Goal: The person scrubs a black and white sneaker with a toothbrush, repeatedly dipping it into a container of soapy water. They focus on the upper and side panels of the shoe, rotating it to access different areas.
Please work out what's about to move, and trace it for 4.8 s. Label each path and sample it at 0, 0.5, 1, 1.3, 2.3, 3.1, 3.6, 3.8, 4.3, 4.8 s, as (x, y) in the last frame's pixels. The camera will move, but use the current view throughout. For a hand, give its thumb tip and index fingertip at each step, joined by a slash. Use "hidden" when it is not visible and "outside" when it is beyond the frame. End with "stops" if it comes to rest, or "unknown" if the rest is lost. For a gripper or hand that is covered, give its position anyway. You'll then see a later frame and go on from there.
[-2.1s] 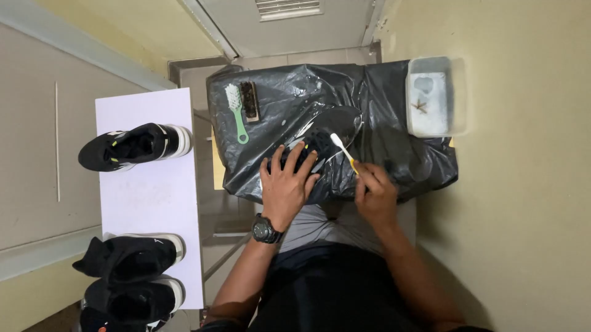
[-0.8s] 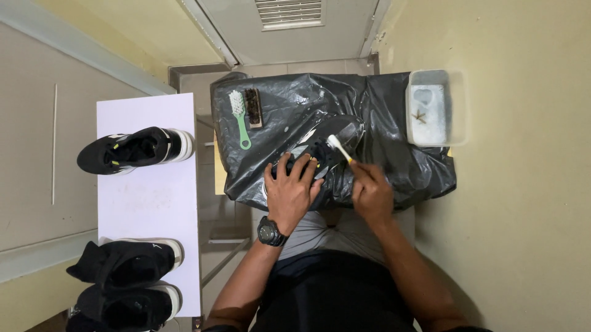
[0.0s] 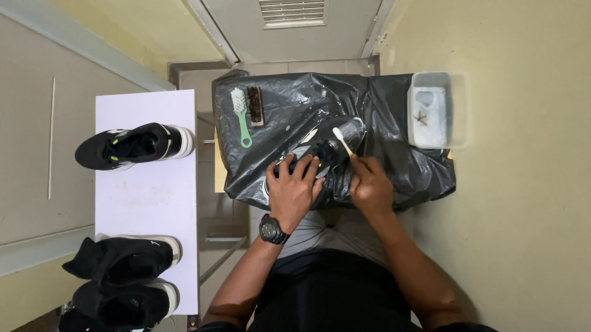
white and yellow toothbrush: (346, 146) (348, 140) (356, 133) (335, 147) (437, 102) (366, 128) (328, 147) (330, 147) (366, 128) (327, 152)
right hand: (358, 172)/(350, 157) (362, 166)/(354, 154) (369, 160)/(361, 146) (349, 171)/(340, 159) (446, 126)/(443, 114) (380, 154)/(373, 143) (346, 167)/(336, 159) (346, 169)/(336, 158) (377, 152)/(372, 138) (344, 171)/(334, 161)

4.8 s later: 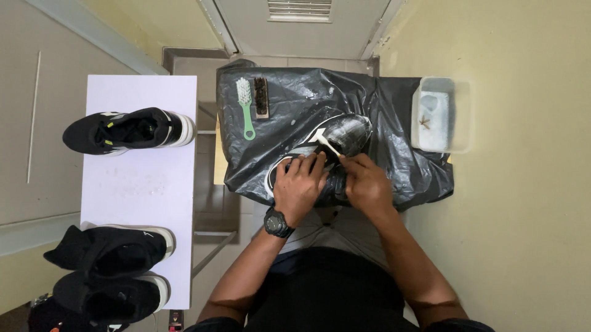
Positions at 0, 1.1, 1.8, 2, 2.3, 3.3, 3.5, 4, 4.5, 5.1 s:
white and yellow toothbrush: (332, 149) (352, 138) (382, 132) (434, 116) (445, 106) (442, 108) (447, 105) (384, 129) (366, 135) (350, 143)
black and white sneaker: (321, 149) (320, 153) (317, 152) (317, 156) (318, 155) (311, 139) (315, 145) (321, 155) stops
left hand: (326, 170)/(324, 154) (299, 179)/(277, 157) (281, 179)/(275, 153) (279, 181)/(273, 156) (287, 184)/(275, 155) (281, 174)/(262, 155) (289, 175)/(268, 158) (309, 191)/(267, 164) (305, 201)/(262, 162) (305, 201)/(263, 161)
right hand: (348, 169)/(339, 158) (362, 166)/(356, 151) (388, 155)/(382, 146) (437, 144)/(433, 129) (450, 130)/(445, 118) (448, 134)/(446, 120) (446, 137)/(448, 119) (388, 153)/(388, 139) (372, 161)/(368, 152) (364, 172)/(357, 159)

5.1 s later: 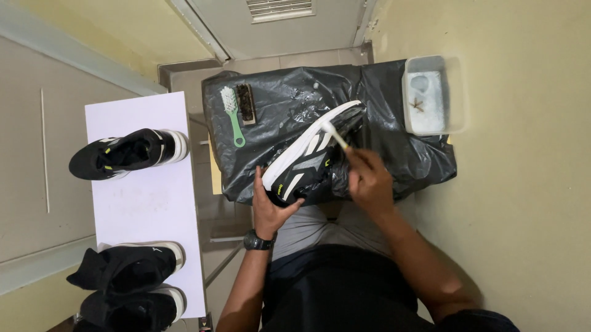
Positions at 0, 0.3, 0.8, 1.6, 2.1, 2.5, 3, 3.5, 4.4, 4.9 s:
white and yellow toothbrush: (338, 138) (372, 122) (343, 139) (427, 85) (322, 157) (296, 190) (334, 150) (308, 185) (318, 165) (293, 202)
right hand: (356, 166)/(347, 154) (382, 147)/(374, 134) (357, 165)/(348, 153) (434, 118)/(433, 101) (343, 183)/(331, 169) (320, 212)/(305, 200) (356, 175)/(343, 162) (327, 207)/(313, 193) (336, 190)/(324, 174) (314, 220)/(301, 212)

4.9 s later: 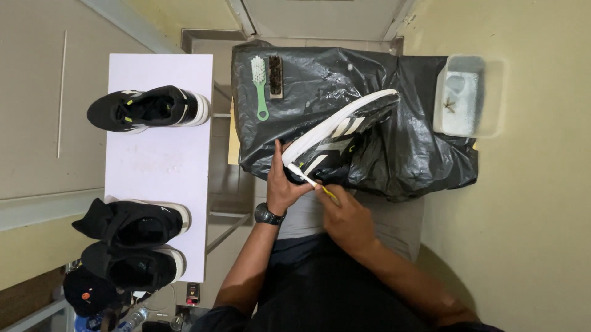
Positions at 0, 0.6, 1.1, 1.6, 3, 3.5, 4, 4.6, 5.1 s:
white and yellow toothbrush: (310, 182) (384, 121) (363, 119) (362, 115) (367, 105) (444, 90) (461, 94) (365, 113) (332, 153)
black and white sneaker: (335, 137) (333, 135) (335, 132) (334, 129) stops
left hand: (321, 185)/(274, 140) (318, 181)/(272, 138) (317, 180)/(280, 138) (316, 176)/(278, 135) (315, 174)/(273, 130) stops
right hand: (328, 203)/(317, 192) (398, 152)/(388, 136) (373, 149)/(367, 136) (372, 145)/(367, 130) (379, 135)/(372, 120) (441, 127)/(443, 108) (472, 115)/(469, 106) (381, 140)/(372, 126) (354, 172)/(344, 164)

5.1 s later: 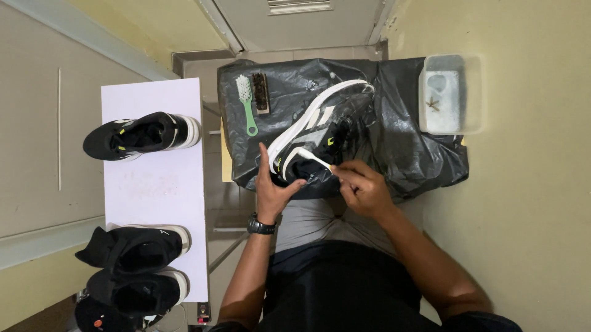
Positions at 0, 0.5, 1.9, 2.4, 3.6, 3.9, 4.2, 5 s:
white and yellow toothbrush: (319, 161) (339, 129) (347, 124) (315, 159) (328, 130) (309, 157) (339, 127) (330, 159)
black and white sneaker: (318, 135) (316, 132) (316, 132) (318, 136) (320, 137) (322, 140) (322, 141) (331, 145)
left hand: (306, 182)/(258, 142) (303, 180)/(256, 141) (304, 179)/(256, 142) (306, 183)/(257, 142) (308, 184)/(257, 145) (309, 186)/(259, 146) (310, 188)/(261, 148) (321, 185)/(283, 150)
right hand: (343, 178)/(332, 171) (360, 150)/(349, 140) (362, 147)/(354, 136) (336, 181)/(325, 171) (346, 157)/(334, 142) (336, 178)/(320, 165) (357, 152)/(345, 135) (352, 182)/(340, 173)

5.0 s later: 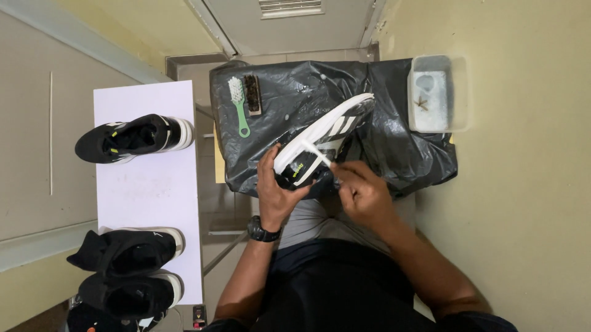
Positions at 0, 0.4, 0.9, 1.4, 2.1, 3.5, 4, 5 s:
white and yellow toothbrush: (321, 157) (348, 132) (338, 141) (314, 174) (370, 115) (328, 161) (340, 133) (338, 158)
black and white sneaker: (322, 143) (326, 145) (330, 143) (330, 140) (326, 144) (332, 134) stops
left hand: (313, 183)/(275, 148) (319, 186)/(283, 151) (328, 181)/(286, 151) (330, 179)/(283, 146) (319, 185)/(281, 154) (338, 167)/(264, 134) stops
right hand: (343, 180)/(331, 170) (367, 159)/(355, 146) (358, 170)/(346, 157) (336, 193)/(322, 186) (382, 142)/(375, 131) (348, 183)/(335, 172) (359, 164)/(349, 151) (359, 184)/(349, 173)

